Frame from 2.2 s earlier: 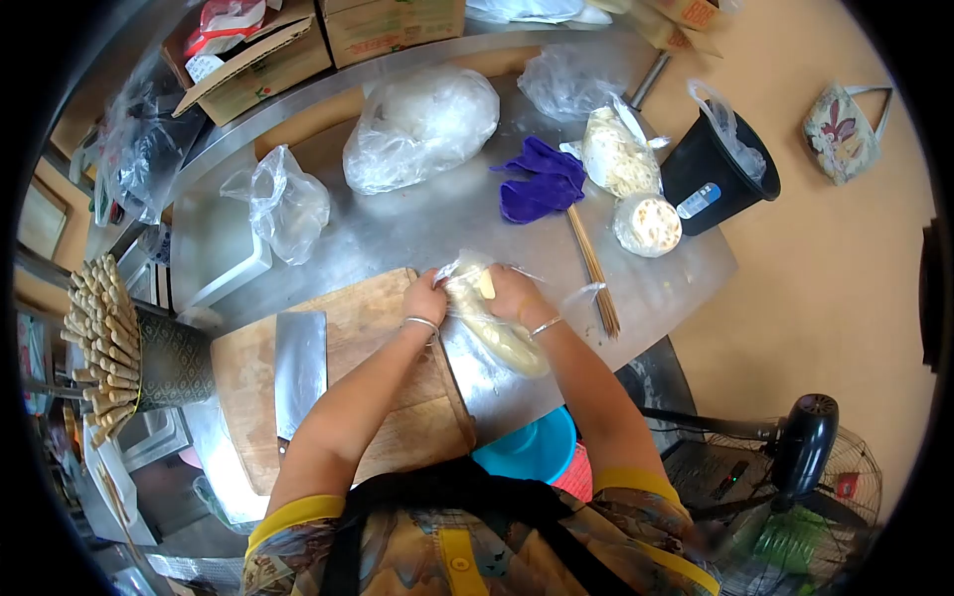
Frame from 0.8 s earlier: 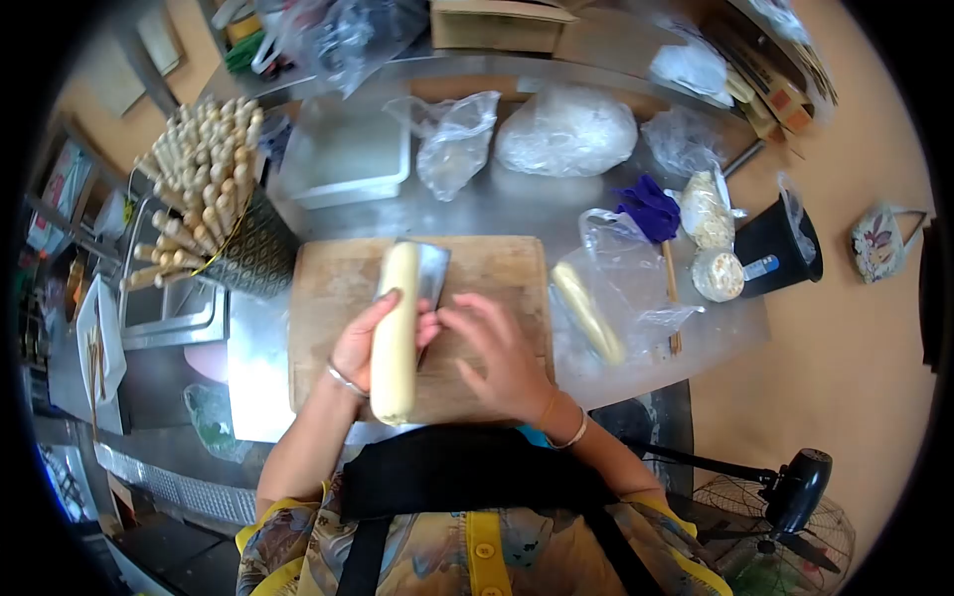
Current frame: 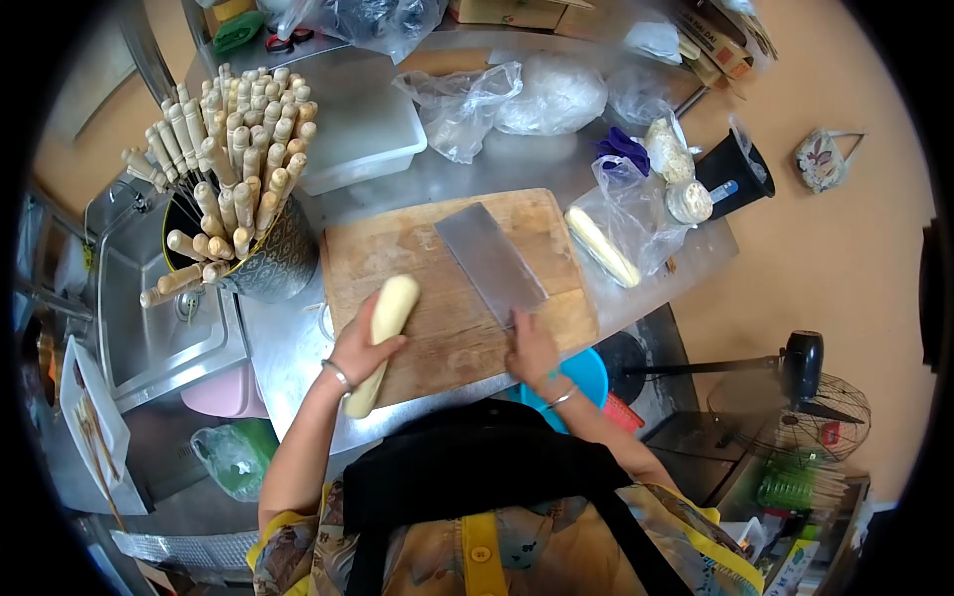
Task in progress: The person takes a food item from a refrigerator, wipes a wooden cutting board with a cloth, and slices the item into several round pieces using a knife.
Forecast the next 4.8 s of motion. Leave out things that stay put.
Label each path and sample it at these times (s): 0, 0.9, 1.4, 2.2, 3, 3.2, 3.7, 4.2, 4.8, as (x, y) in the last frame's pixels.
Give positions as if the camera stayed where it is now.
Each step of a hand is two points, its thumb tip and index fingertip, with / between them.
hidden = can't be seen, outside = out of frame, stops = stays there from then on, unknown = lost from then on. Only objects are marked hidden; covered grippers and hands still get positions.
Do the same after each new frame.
pale yellow food roll: (382, 340) (474, 290) (481, 288) (476, 286) (476, 288) (472, 289) (474, 285) (471, 292) (467, 292)
steel cleaver: (490, 268) (548, 271) (532, 277) (510, 277) (521, 273) (513, 271) (526, 262) (518, 275) (506, 272)
left hand: (404, 342)/(383, 289) (500, 296)/(512, 267) (506, 288)/(516, 267) (503, 285)/(510, 267) (504, 286)/(510, 270) (502, 286)/(506, 271) (503, 286)/(508, 269) (499, 289)/(503, 273) (498, 287)/(501, 272)
right hand: (512, 342)/(517, 314) (573, 326)/(580, 321) (565, 343)/(567, 327) (553, 337)/(553, 328) (569, 337)/(564, 322) (562, 334)/(563, 325) (559, 325)/(563, 317) (571, 340)/(567, 327) (555, 336)/(554, 325)

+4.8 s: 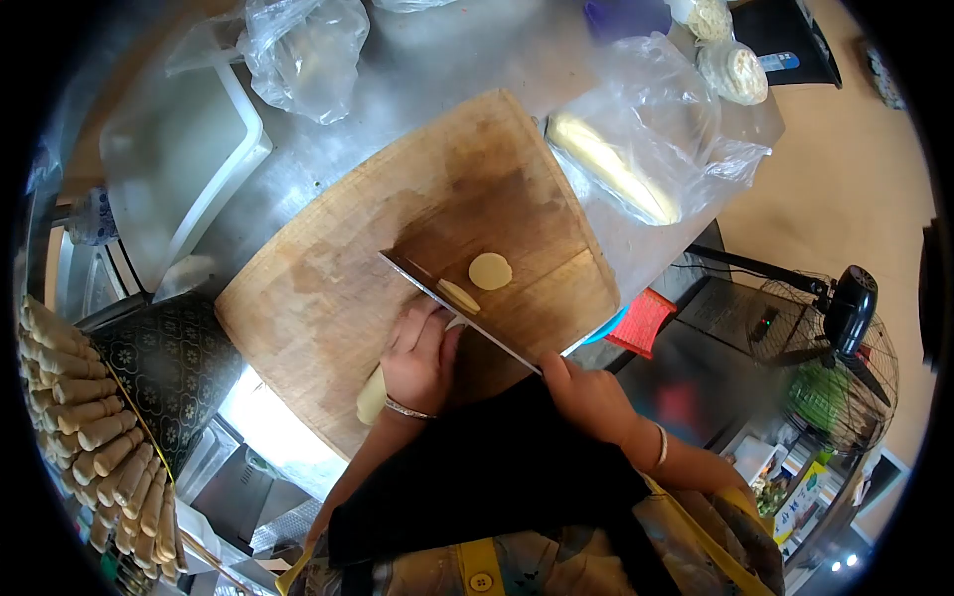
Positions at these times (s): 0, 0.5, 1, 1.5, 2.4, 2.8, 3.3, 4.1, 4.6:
steel cleaver: (459, 310) (489, 296) (513, 281) (560, 279) (473, 330) (460, 322) (475, 280) (459, 336) (459, 336)
left hand: (454, 329)/(451, 311) (458, 343)/(455, 322) (456, 338)/(463, 315) (474, 295)/(464, 269) (458, 341)/(452, 325) (451, 338)/(449, 323) (448, 341)/(447, 320) (447, 342)/(439, 329) (446, 345)/(440, 333)
right hand: (552, 383)/(549, 368) (571, 385)/(576, 372) (595, 381)/(596, 365) (607, 385)/(616, 367) (567, 406)/(566, 391) (556, 397)/(555, 385) (549, 368)/(554, 351) (564, 406)/(559, 393) (565, 407)/(561, 398)

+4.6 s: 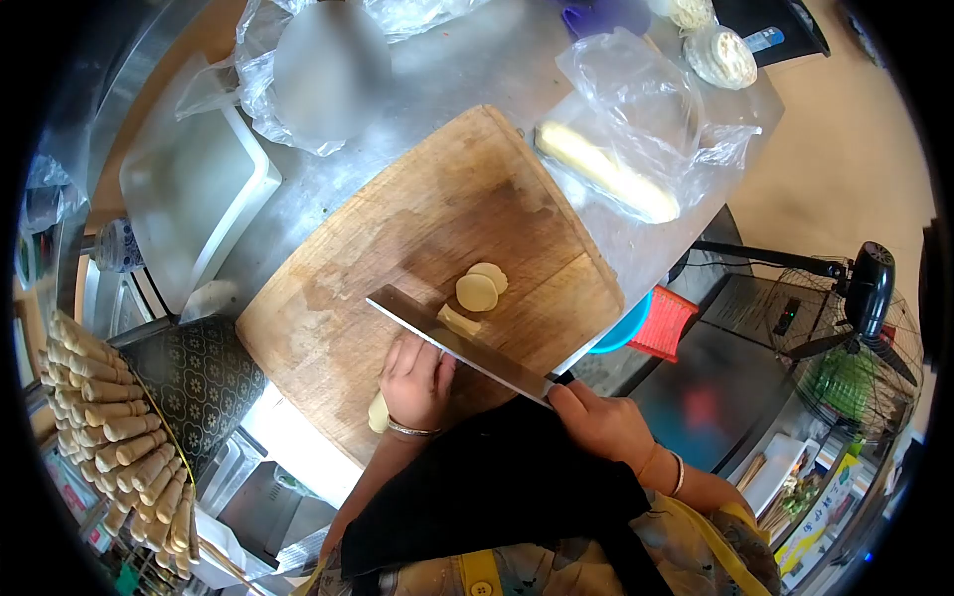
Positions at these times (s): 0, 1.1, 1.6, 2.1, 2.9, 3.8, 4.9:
steel cleaver: (458, 343) (484, 274) (456, 350) (453, 342) (466, 303) (454, 351) (442, 348)
left hand: (448, 354)/(441, 342) (448, 355)/(442, 332) (448, 359)/(440, 343) (447, 355)/(440, 342) (444, 362)/(440, 338) (444, 361)/(437, 348) (432, 365)/(422, 346)
right hand: (566, 409)/(560, 400) (560, 375)/(566, 348) (570, 417)/(557, 402) (555, 409)/(548, 394) (553, 387)/(556, 372) (560, 416)/(550, 403) (558, 404)/(549, 389)

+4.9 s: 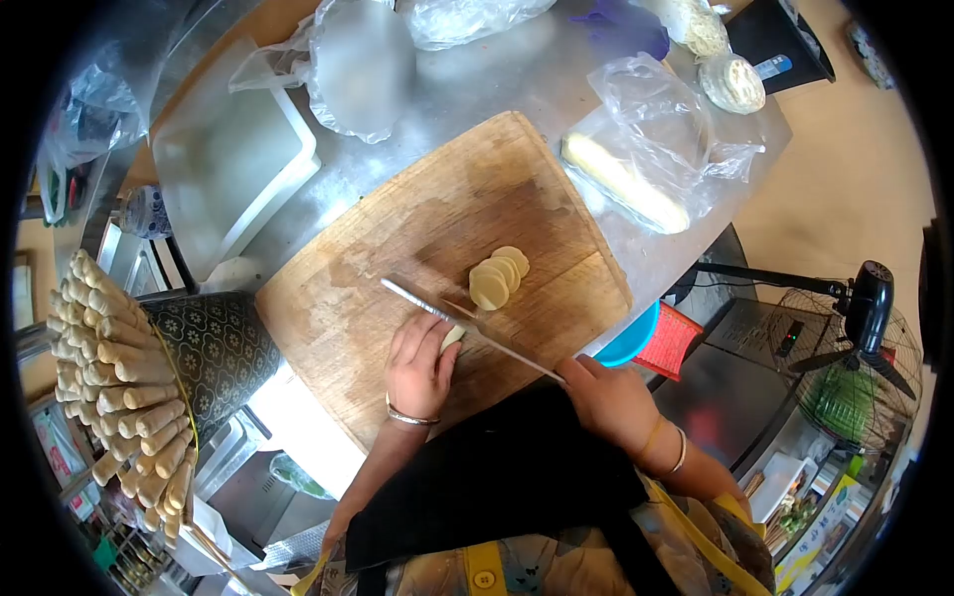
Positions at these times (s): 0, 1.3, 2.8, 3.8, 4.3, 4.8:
pale yellow food roll: (428, 358) (428, 351) (418, 372) (413, 405) (446, 518) (446, 518)
steel cleaver: (468, 328) (471, 283) (470, 340) (509, 294) (558, 312) (612, 333)
left hand: (455, 346)/(448, 326) (450, 340)/(448, 322) (456, 349)/(449, 336) (437, 366)/(424, 341) unknown
right hand: (575, 387)/(566, 372) (546, 349)/(545, 324) (577, 393)/(568, 379) (568, 372)/(559, 340) unknown

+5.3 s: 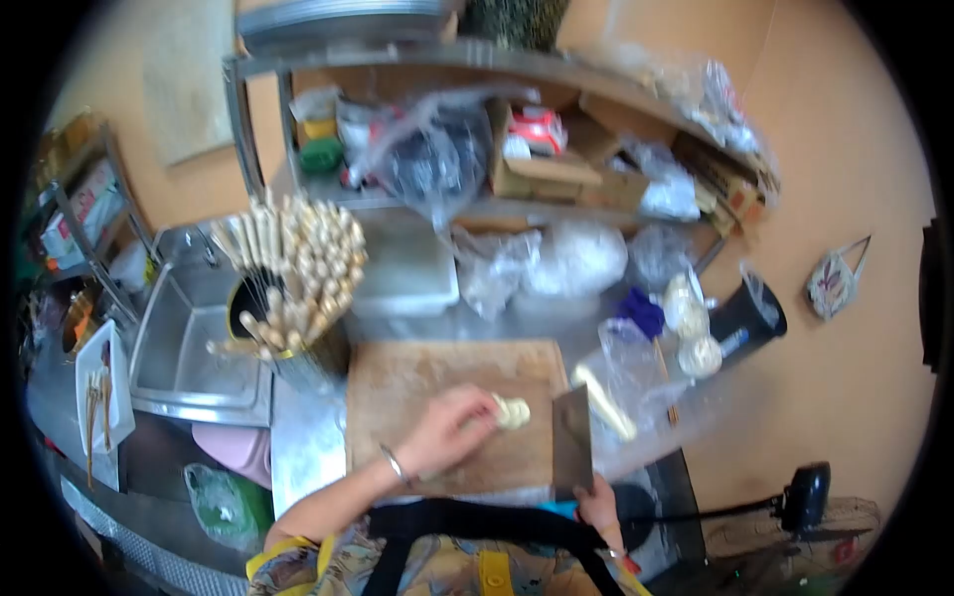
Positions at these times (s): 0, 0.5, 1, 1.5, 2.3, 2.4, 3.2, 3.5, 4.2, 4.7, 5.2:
pale yellow food roll: (455, 440) (463, 450) (447, 426) (434, 433) (449, 423) (443, 429) (448, 432) (457, 437) (456, 433) (437, 441) (437, 440)
steel cleaver: (571, 441) (560, 440) (558, 436) hidden hidden hidden (566, 433) (507, 419) (488, 423) (476, 419) (475, 417)
left hand: (493, 426)/(494, 410) (467, 458)/(468, 421) (452, 438)/(448, 404) (426, 454)/(417, 416) (451, 438)/(446, 396) (452, 438)/(446, 401) (453, 442)/(456, 404) (467, 441)/(478, 409) (466, 430)/(472, 403) (458, 435)/(461, 422) (458, 435)/(462, 421)
right hand: (577, 487)/(581, 471) (559, 492)/(565, 479) (557, 492)/(566, 479) (527, 456)/(526, 431) (527, 453)/(527, 428) (532, 454)/(534, 430) (569, 481)/(573, 474) (533, 477)/(539, 473) (524, 475)/(528, 467) (527, 473)/(522, 456) (525, 470)/(521, 453)

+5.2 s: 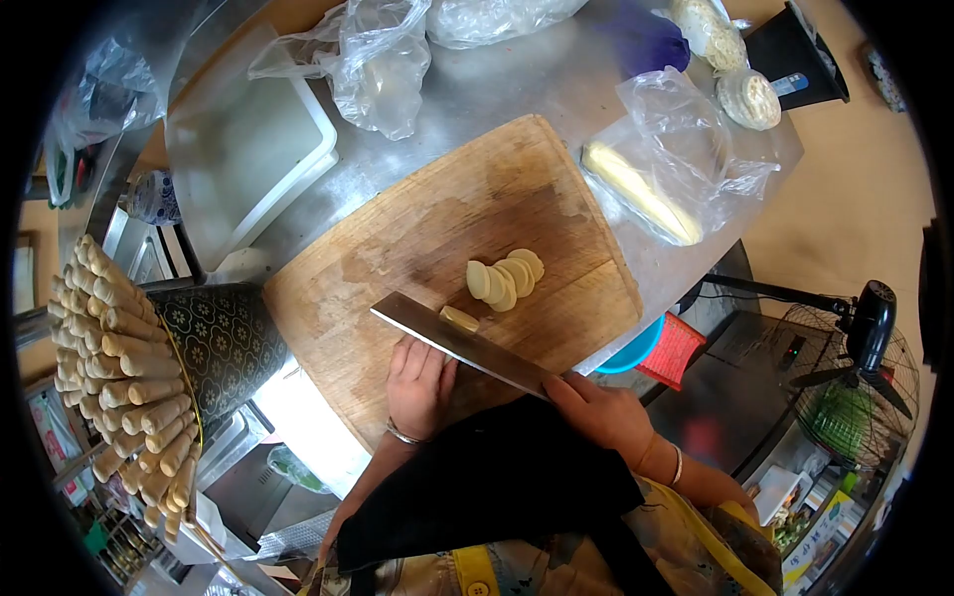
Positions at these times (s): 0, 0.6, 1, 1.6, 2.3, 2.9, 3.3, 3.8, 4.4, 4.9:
steel cleaver: (459, 343) (457, 336) (446, 320) (459, 343) (462, 345) (442, 323) (474, 314) (462, 343) (453, 339) (475, 305)
left hand: (450, 361)/(444, 342) (446, 357)/(445, 335) (442, 356)/(442, 328) (452, 358)/(444, 338) (452, 358)/(444, 343) (446, 353)/(440, 332) (454, 364)/(447, 344) (455, 363)/(448, 345) (451, 359)/(445, 343) (436, 357)/(424, 330)
right hand: (567, 404)/(553, 384) (557, 394)/(551, 381) (539, 375)/(537, 360) (558, 401)/(555, 389) (565, 405)/(558, 393) (534, 377)/(530, 361) (563, 386)/(559, 369) (563, 406)/(554, 389) (546, 391)/(540, 377) (546, 373)/(548, 350)

